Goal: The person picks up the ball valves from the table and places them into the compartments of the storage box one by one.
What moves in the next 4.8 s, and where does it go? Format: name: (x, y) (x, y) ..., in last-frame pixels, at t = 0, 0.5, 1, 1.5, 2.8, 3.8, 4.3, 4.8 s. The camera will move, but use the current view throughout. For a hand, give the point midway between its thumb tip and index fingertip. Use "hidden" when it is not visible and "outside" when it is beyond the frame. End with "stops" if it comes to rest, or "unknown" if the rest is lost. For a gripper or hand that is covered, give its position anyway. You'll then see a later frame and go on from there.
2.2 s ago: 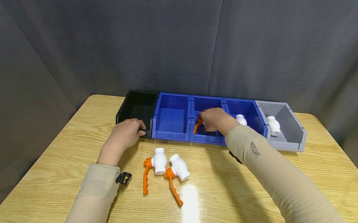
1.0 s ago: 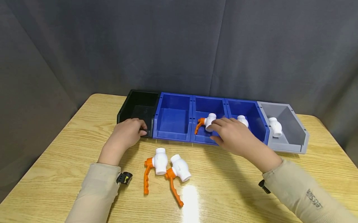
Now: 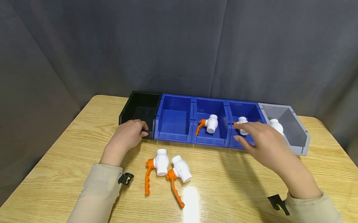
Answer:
left hand: (150, 131) (150, 131) (150, 131) (150, 131) (158, 130) (189, 162) (186, 168) (185, 172)
right hand: (232, 132) (252, 126) (265, 124) (273, 127) (271, 145) stops

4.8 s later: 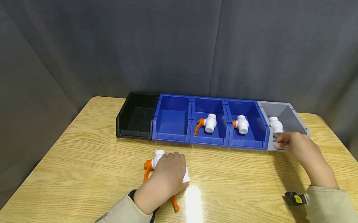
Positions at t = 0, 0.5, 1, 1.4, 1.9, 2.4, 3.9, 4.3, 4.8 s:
white ball valve with orange handle: (178, 175) (180, 178) (183, 173) (189, 176) (184, 172) (179, 149) (179, 111) (177, 115) (176, 119)
left hand: (184, 172) (184, 178) (189, 168) (196, 170) (190, 164) (185, 143) (184, 108) (182, 111) (181, 114)

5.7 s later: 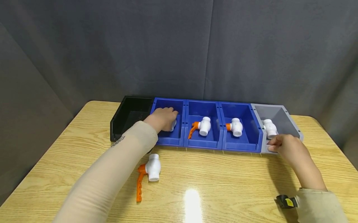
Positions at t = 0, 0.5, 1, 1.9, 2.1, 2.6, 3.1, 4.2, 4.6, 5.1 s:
left hand: (176, 119) (177, 121) (178, 117) (174, 148) (171, 154) (163, 162) (162, 168) (164, 168) (162, 171) (156, 175)

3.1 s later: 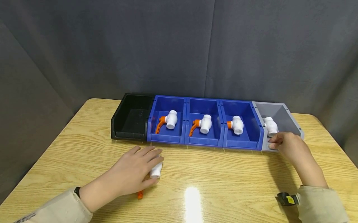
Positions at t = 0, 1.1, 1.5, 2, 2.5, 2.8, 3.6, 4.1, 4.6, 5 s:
white ball valve with orange handle: (152, 168) (153, 168) (152, 169) (147, 172) (140, 170) (134, 164) (125, 135) (126, 118) (129, 112) (128, 109)
left hand: (163, 166) (165, 166) (163, 169) (157, 172) (150, 169) (144, 163) (136, 135) (138, 119) (140, 113) (139, 111)

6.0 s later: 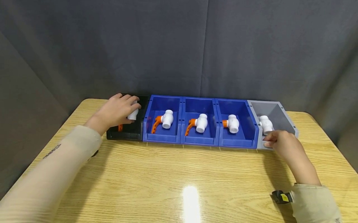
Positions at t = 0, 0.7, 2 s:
white ball valve with orange handle: (130, 113) (132, 118) (132, 121)

